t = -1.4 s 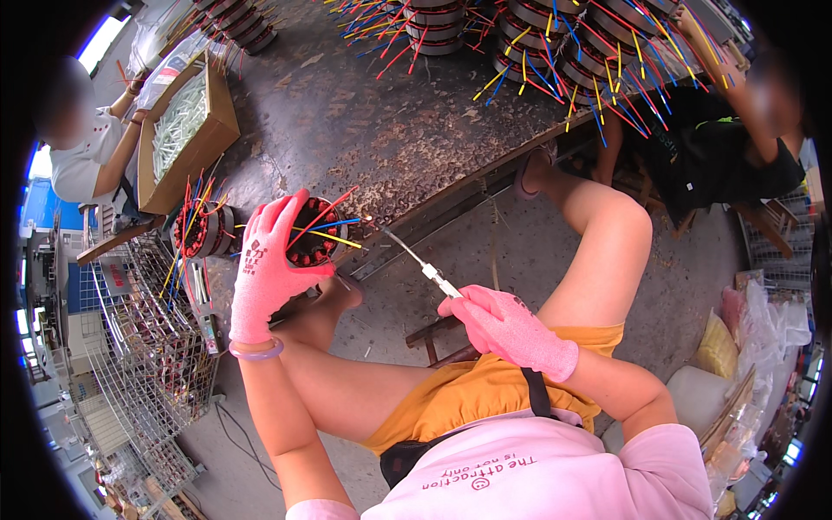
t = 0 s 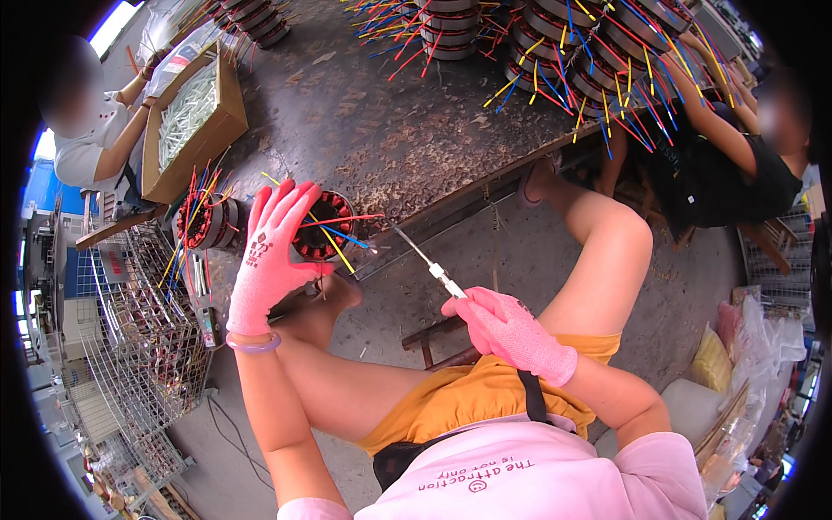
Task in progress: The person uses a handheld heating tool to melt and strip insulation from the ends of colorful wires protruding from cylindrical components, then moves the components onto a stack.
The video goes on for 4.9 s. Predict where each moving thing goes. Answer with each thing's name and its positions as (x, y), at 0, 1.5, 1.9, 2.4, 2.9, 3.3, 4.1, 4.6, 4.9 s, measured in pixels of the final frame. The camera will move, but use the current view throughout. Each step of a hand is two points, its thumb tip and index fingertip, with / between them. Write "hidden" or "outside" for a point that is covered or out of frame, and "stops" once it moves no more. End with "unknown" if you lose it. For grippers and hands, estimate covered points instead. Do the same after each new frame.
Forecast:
slim metal gas torch: (438, 272) (442, 273) (438, 271) (438, 271) (439, 271) (439, 270) (437, 270) (444, 267) (468, 257)
motor stator with colored wires: (320, 227) hidden (319, 225) (318, 226) hidden hidden (320, 227) (321, 226) (324, 193)
right hand: (462, 305)/(450, 314) (466, 308)/(456, 319) (461, 307)/(450, 316) (464, 305)/(453, 318) (463, 305)/(452, 315) (461, 302)/(451, 314) (460, 304)/(448, 315) (469, 302)/(455, 312) (491, 291)/(474, 303)

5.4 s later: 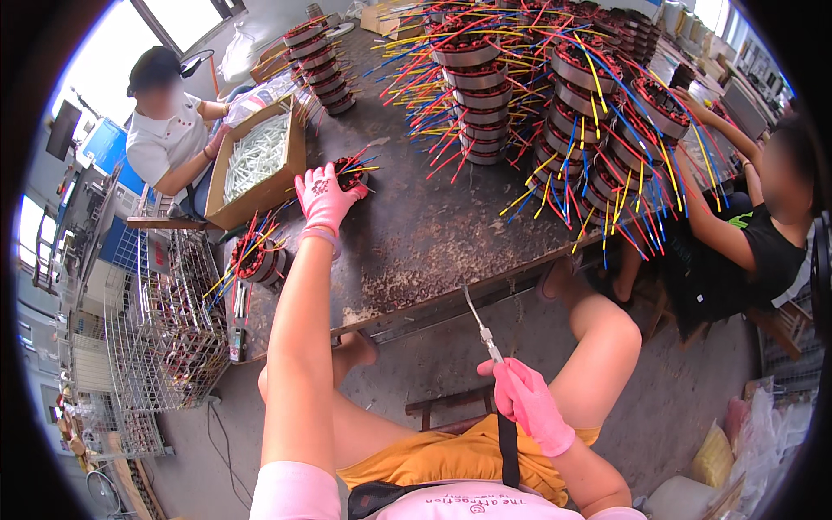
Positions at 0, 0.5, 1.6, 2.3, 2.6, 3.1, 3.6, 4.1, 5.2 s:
slim metal gas torch: (486, 335) (475, 336) (455, 352) (434, 358) stops
motor stator with colored wires: (256, 257) (256, 257) (339, 282) (342, 286) (341, 287) (342, 286) (341, 285) (343, 284) hidden
left hand: (364, 192)/(329, 164) (370, 187)/(336, 163) (356, 307)/(336, 243) (353, 313)/(337, 250) stops
right hand: (499, 363)/(482, 373) (490, 367)/(474, 376) (469, 384)/(458, 390) (450, 386)/(441, 395) stops

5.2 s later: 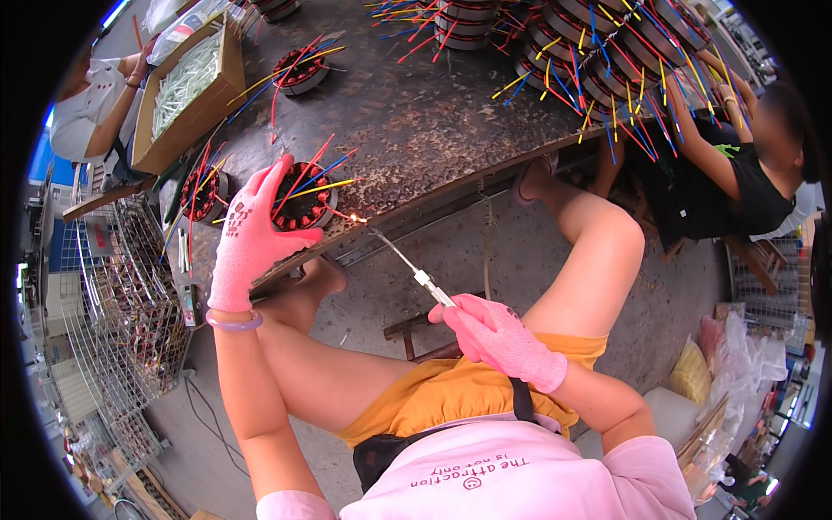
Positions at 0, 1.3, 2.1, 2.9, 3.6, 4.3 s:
slim metal gas torch: (422, 278) (424, 276) (422, 277) (433, 270) (430, 265) (431, 263)

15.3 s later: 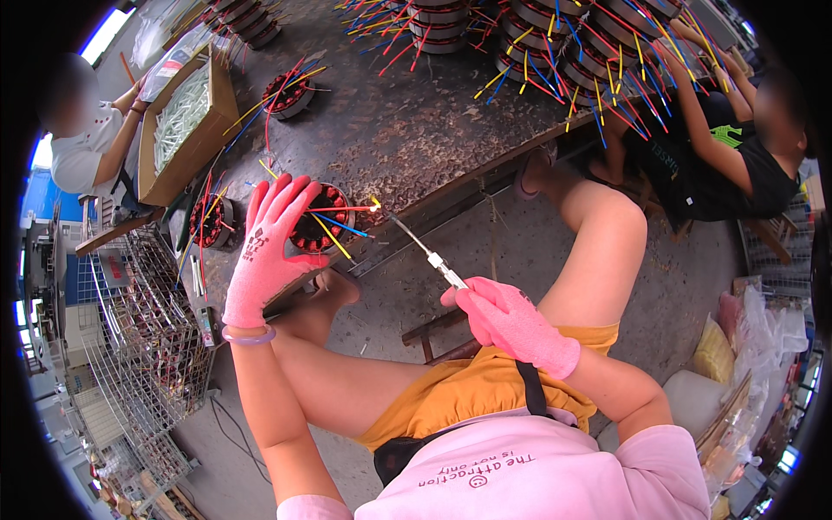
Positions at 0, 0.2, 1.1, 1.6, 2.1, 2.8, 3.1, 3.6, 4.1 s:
slim metal gas torch: (435, 260) (436, 262) (436, 261) (434, 263) (433, 263) (461, 247) (482, 228) (502, 210) (498, 214)
motor stator with colored wires: (316, 218) (317, 218) (316, 217) (317, 216) (313, 219) (307, 223) (234, 115) (278, 87) (268, 92)
right hand: (462, 294)/(448, 306) (462, 297)/(451, 308) (463, 298)/(451, 311) (461, 299)/(451, 312) (458, 300)/(448, 310) (486, 284)/(469, 294) (506, 262)/(484, 273) (524, 243)/(501, 255) (521, 244)/(498, 258)

